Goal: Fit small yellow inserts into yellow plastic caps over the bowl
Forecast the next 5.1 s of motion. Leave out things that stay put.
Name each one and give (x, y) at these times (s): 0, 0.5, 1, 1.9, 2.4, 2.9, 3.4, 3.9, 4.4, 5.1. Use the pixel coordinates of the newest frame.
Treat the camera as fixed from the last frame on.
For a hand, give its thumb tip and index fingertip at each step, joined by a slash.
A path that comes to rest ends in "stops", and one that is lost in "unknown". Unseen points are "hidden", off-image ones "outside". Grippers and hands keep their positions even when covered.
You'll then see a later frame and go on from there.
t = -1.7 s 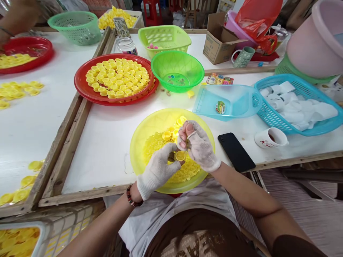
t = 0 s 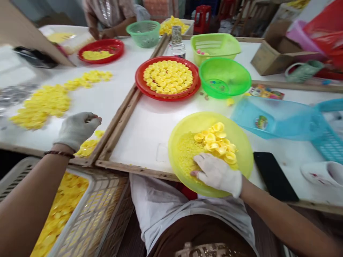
yellow plastic cap: hidden (203, 134) (214, 157) (213, 159) (213, 157) (212, 153) (121, 120) hidden hidden hidden
left hand: (105, 118)/(101, 121) (209, 134)/(206, 127) (213, 162)/(213, 159) (213, 164)/(213, 159) (212, 161)/(212, 157) (211, 159)/(211, 147) (124, 122)/(121, 118) (89, 126)/(81, 137) (184, 124)/(182, 120) (209, 161)/(206, 158)
right hand: (194, 170)/(197, 167) (220, 133)/(217, 143) (231, 129)/(225, 141) (234, 132)/(227, 143) (230, 134)/(225, 145) (235, 128)/(230, 139) (202, 161)/(199, 163) (198, 162)/(196, 161) (200, 155)/(203, 159) (229, 128)/(223, 140)

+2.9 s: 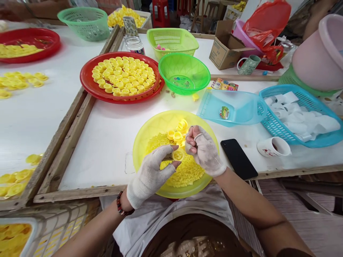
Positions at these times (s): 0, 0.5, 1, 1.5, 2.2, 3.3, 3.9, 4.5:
yellow plastic cap: (178, 155) (53, 140) hidden hidden hidden hidden hidden hidden
yellow plastic cap: hidden hidden hidden hidden (179, 159) (178, 159) (44, 129) hidden
left hand: (177, 162)/(176, 149) (58, 142)/(53, 138) outside (142, 131)/(140, 127) (177, 164)/(174, 161) (177, 164)/(175, 161) (52, 134)/(43, 133) (21, 154)/(13, 160)
right hand: (193, 126)/(191, 138) (171, 166)/(169, 168) (167, 168)/(166, 166) (164, 162)/(169, 164) (186, 128)/(183, 141) (190, 130)/(188, 143) (167, 165)/(166, 166) (166, 166)/(165, 163)

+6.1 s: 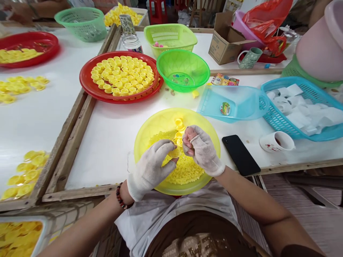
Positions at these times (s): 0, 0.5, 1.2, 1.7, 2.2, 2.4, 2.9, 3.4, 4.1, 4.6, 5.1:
yellow plastic cap: (174, 153) (170, 155) (165, 155) hidden hidden hidden hidden hidden hidden hidden hidden
left hand: (175, 158)/(175, 150) (169, 159)/(169, 156) (165, 160)/(164, 153) unknown
right hand: (188, 127)/(188, 139) (169, 159)/(176, 154) (172, 153)/(172, 155) (170, 161)/(169, 165) (167, 156)/(169, 160) (168, 150)/(169, 152) (173, 146)/(171, 153) (172, 151)/(173, 152) (173, 151)/(175, 149) (169, 156)/(169, 161) (172, 175)/(174, 173)

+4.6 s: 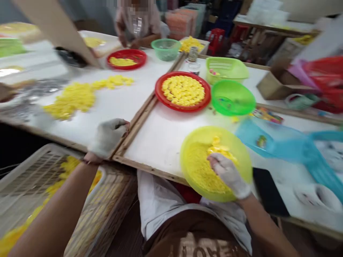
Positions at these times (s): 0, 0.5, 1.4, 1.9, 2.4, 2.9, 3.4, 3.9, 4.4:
yellow plastic cap: hidden hidden (202, 150) (208, 158) (209, 157) (209, 156) (191, 147) (125, 117) hidden
left hand: (130, 127)/(131, 126) (211, 148)/(215, 148) (202, 150)/(201, 147) (205, 164)/(209, 153) (205, 162)/(210, 148) (207, 160)/(211, 147) (192, 151)/(194, 142) (128, 117)/(126, 114) (152, 112)/(153, 110)
right hand: (210, 161)/(208, 165) (205, 177)/(206, 177) (196, 165)/(196, 163) (222, 133)/(219, 144) (226, 134)/(224, 145) (211, 148)/(209, 155) (212, 149)/(215, 158) (211, 150)/(214, 157) (218, 143)/(213, 145)

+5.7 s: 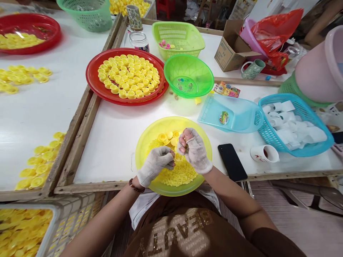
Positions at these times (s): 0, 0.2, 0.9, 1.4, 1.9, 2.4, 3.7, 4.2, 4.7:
yellow plastic cap: (177, 156) (174, 154) (43, 124) hidden hidden hidden hidden hidden hidden
yellow plastic cap: hidden hidden hidden hidden (169, 133) (175, 155) (142, 143) hidden hidden
left hand: (176, 155)/(174, 156) (172, 154)/(170, 155) (37, 119)/(38, 123) (61, 115)/(63, 116) (161, 140)/(164, 139) (174, 159)/(175, 156) (142, 145)/(141, 137) unknown
right hand: (186, 131)/(186, 140) (187, 134)/(189, 143) (177, 144)/(181, 152) (178, 139)/(182, 146) (186, 137)/(187, 144) (183, 134)/(183, 142) (174, 147)/(172, 149) (173, 147)/(173, 150) (182, 145)/(182, 150)

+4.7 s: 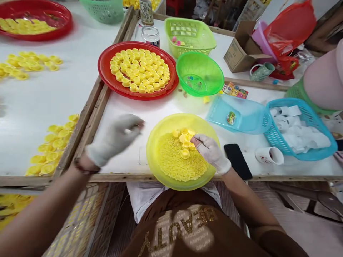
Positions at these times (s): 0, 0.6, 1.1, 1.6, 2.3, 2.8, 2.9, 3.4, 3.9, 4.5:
yellow plastic cap: hidden (176, 143) (185, 154) (185, 154) (175, 150) outside outside (19, 166) stops
yellow plastic cap: hidden hidden hidden hidden hidden hidden hidden hidden (177, 143) (186, 149)
right hand: (193, 141)/(192, 145) (174, 169)/(176, 164) (195, 131)/(195, 138) (200, 129)/(200, 138) (190, 143)/(187, 147) (183, 152)/(183, 155) (181, 153)/(181, 156) (172, 167)/(176, 168) (196, 130)/(194, 139) (197, 124)/(194, 134)

